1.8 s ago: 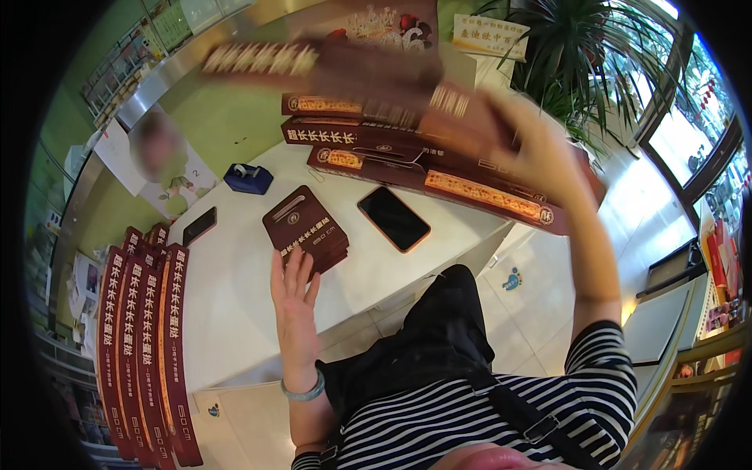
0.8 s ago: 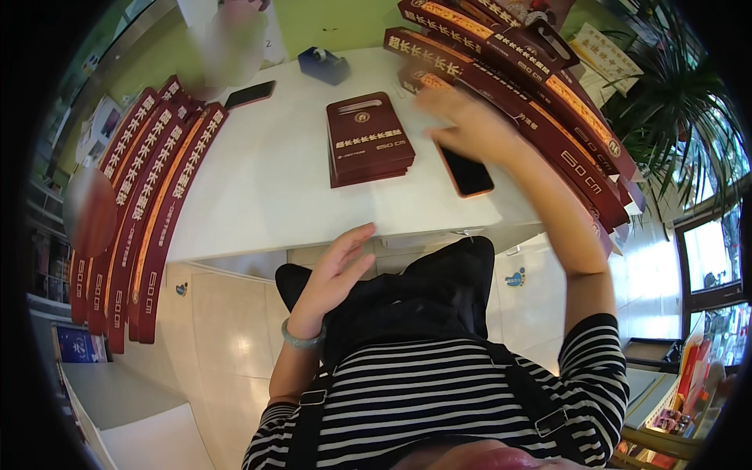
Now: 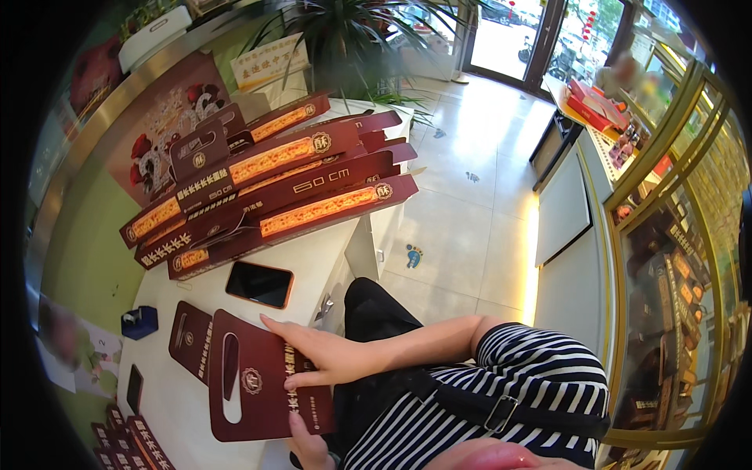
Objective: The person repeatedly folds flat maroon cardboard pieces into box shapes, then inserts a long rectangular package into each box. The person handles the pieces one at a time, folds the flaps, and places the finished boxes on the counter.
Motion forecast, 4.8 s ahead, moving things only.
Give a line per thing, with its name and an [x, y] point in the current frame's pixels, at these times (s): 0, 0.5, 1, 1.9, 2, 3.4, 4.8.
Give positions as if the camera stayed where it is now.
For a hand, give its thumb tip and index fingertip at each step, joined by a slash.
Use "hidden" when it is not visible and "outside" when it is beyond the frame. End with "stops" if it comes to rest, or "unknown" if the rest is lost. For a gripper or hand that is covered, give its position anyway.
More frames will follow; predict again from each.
maroon cardboard handle sleeve: [268, 378] [265, 374] [265, 367] [283, 405] [286, 407] [308, 416] [286, 396]
left hand: [283, 416]/[281, 396] [279, 406]/[274, 392] [280, 400]/[275, 386] [275, 394]/[273, 378] [272, 393]/[271, 377] [275, 427]/[268, 421] [266, 421]/[248, 412]
right hand: [291, 387]/[260, 330] [290, 370]/[266, 326] [292, 364]/[275, 322] [304, 392]/[280, 396] [308, 392]/[288, 399] [305, 401]/[296, 393] [296, 384]/[288, 373]

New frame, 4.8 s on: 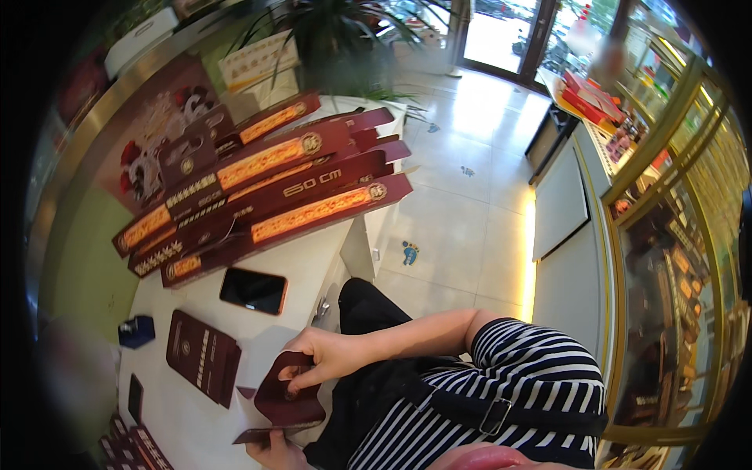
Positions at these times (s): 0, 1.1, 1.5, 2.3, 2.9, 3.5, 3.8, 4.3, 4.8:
maroon cardboard handle sleeve: [286, 399] [259, 392] [266, 400] [259, 395] [284, 419] [252, 452] [205, 443] stops
long maroon pastry box: hidden outside outside outside outside outside outside outside [202, 263]
left hand: [266, 425]/[248, 415] [258, 410]/[231, 401] [266, 409]/[248, 400] [303, 404]/[242, 402] [289, 411]/[260, 398] [261, 460]/[265, 467] outside outside [198, 447]/[179, 463]
right hand: [295, 391]/[287, 380] [297, 370]/[286, 361] [305, 370]/[289, 356] [293, 378]/[284, 367] [308, 401]/[301, 392] [274, 416]/[261, 412] [244, 433]/[197, 391] [268, 439]/[219, 415] [267, 343]/[214, 253]

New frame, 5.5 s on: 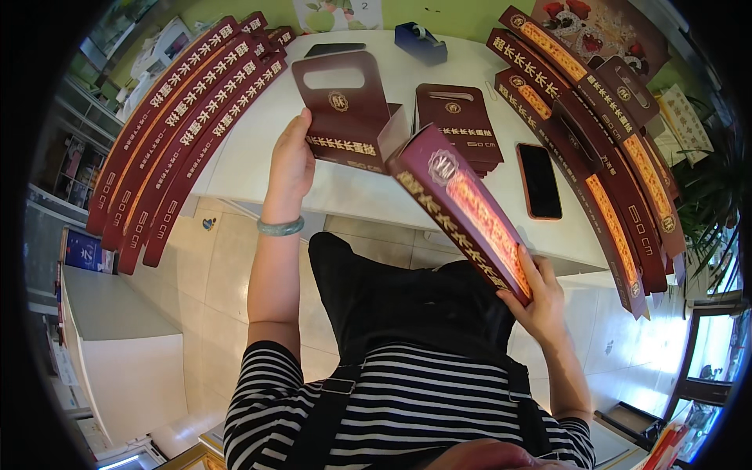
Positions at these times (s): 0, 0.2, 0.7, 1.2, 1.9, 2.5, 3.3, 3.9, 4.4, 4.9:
maroon cardboard handle sleeve: [348, 115] [354, 121] [370, 113] [425, 143] [637, 72] [625, 77] hidden hidden hidden hidden
long maroon pastry box: [482, 229] [483, 236] [469, 229] [480, 229] [653, 124] [634, 95] hidden hidden hidden hidden
maroon cardboard handle sleeve: [456, 121] [456, 121] [456, 121] [456, 121] [456, 121] [456, 121] [451, 125] [466, 199] [451, 218] [484, 244]
left hand: [303, 106]/[321, 110] [297, 100]/[317, 102] [300, 82]/[311, 91] [385, 123]/[380, 100] [465, 181]/[450, 109] [227, 153]/[207, 132] [375, 164]/[373, 118] [454, 261]/[458, 204] [425, 298]/[441, 233] [421, 249]/[420, 217]
right hand: [502, 293]/[521, 245] [512, 293]/[524, 247] [513, 296]/[526, 248] [490, 286]/[541, 229] [669, 210]/[696, 170] [652, 97]/[654, 68] [460, 164]/[456, 140] [432, 284]/[460, 217] [427, 301]/[446, 240] [481, 269]/[478, 237]

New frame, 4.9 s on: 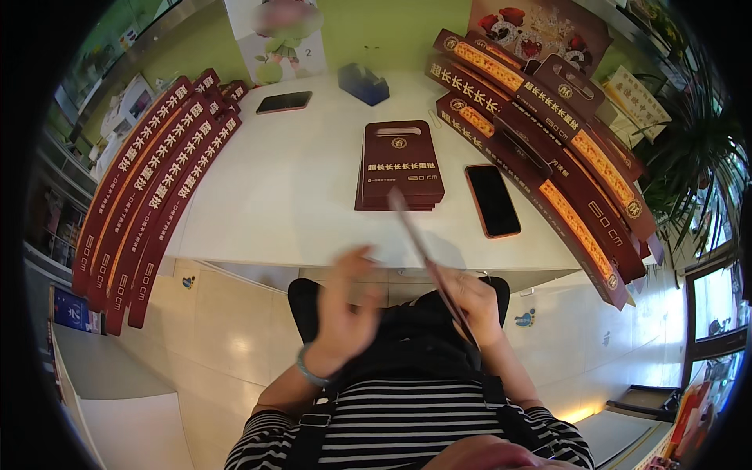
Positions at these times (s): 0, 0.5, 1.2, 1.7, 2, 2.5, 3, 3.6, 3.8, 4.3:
maroon cardboard handle sleeve: [437, 276] [403, 339] [398, 316] [397, 343] [402, 343] [389, 326] [396, 305] [423, 256] [421, 256] [399, 249]
left hand: [376, 291]/[370, 261] [359, 300]/[367, 258] [386, 311]/[384, 302] [387, 312]/[356, 319] [380, 310]/[379, 306] [368, 298]/[366, 299] [375, 287]/[370, 284] [387, 272]/[388, 253] [397, 277]/[396, 257] [403, 259]/[396, 237]
right hand: [441, 299]/[430, 270] [427, 321]/[419, 297] [405, 338]/[399, 282] [396, 327]/[393, 308] [405, 318]/[404, 307] [446, 349]/[429, 295] [427, 317]/[422, 301] [465, 265]/[467, 252] [451, 269]/[452, 253] [434, 288]/[454, 248]

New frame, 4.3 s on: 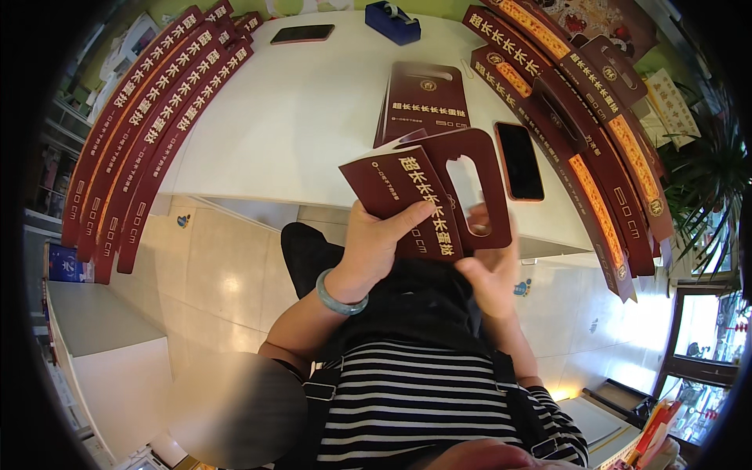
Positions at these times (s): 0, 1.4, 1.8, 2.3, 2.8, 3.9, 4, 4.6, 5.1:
maroon cardboard handle sleeve: [430, 194] [465, 220] [441, 219] [369, 164] [319, 118] [331, 118] [333, 117] [305, 111] [330, 92]
long maroon pastry box: [112, 106] [112, 106] [112, 106] [112, 106] [111, 108] [478, 233] [477, 235] [441, 228] [448, 227]
left hand: [429, 206]/[423, 180] [430, 262]/[419, 192] [429, 214]/[427, 188] [311, 173]/[311, 146] [114, 127]/[96, 116] [305, 104]/[303, 119] [301, 99]/[302, 114] [247, 85]/[265, 93] [253, 67]/[265, 83]
right hand: [460, 242]/[485, 202] [447, 236]/[456, 232] [440, 230]/[450, 208] [402, 195]/[411, 176] [352, 189]/[401, 121] [494, 297]/[515, 236] [492, 299]/[511, 239] [482, 289]/[483, 240] [485, 292]/[487, 240]

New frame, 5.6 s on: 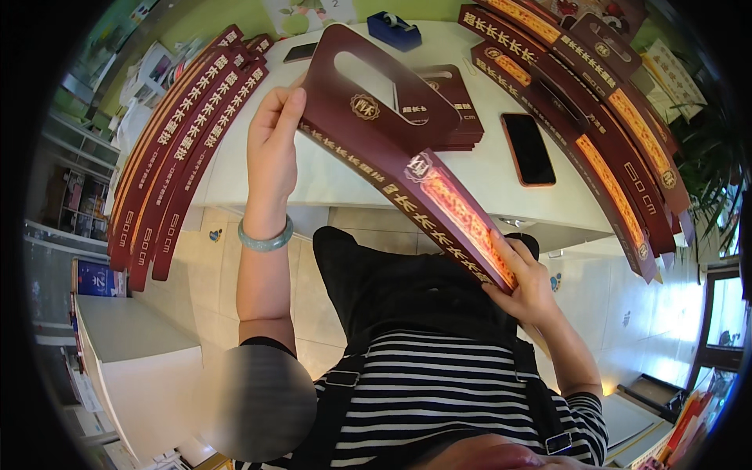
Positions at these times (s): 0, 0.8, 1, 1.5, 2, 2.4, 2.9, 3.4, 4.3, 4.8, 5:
maroon cardboard handle sleeve: [370, 112] [454, 172] [318, 107] outside outside outside outside hidden hidden hidden hidden
long maroon pastry box: [458, 217] [519, 209] [477, 170] [646, 48] [582, 21] [583, 20] [583, 20] hidden hidden hidden hidden
maroon cardboard handle sleeve: [456, 103] [456, 103] [456, 103] [456, 103] [456, 103] [456, 103] [401, 139] [426, 171] [427, 172] [443, 176] [439, 175]
left hand: [292, 91]/[302, 85] [444, 169]/[439, 142] [337, 114]/[356, 95] [396, 156]/[392, 115] [198, 144]/[174, 126] [279, 124]/[266, 91] [375, 155]/[408, 147] [432, 255]/[432, 186] [412, 243]/[414, 190] [422, 230]/[433, 190] [432, 229]/[437, 189]
right hand: [492, 284]/[491, 233] [518, 246]/[555, 175] [551, 255]/[583, 203] [689, 140]/[704, 105] [629, 41]/[634, 12] [460, 152]/[451, 118] [448, 178]/[434, 160] [430, 275]/[438, 202] [405, 261]/[424, 191] [415, 256]/[442, 188] [424, 245]/[447, 183]

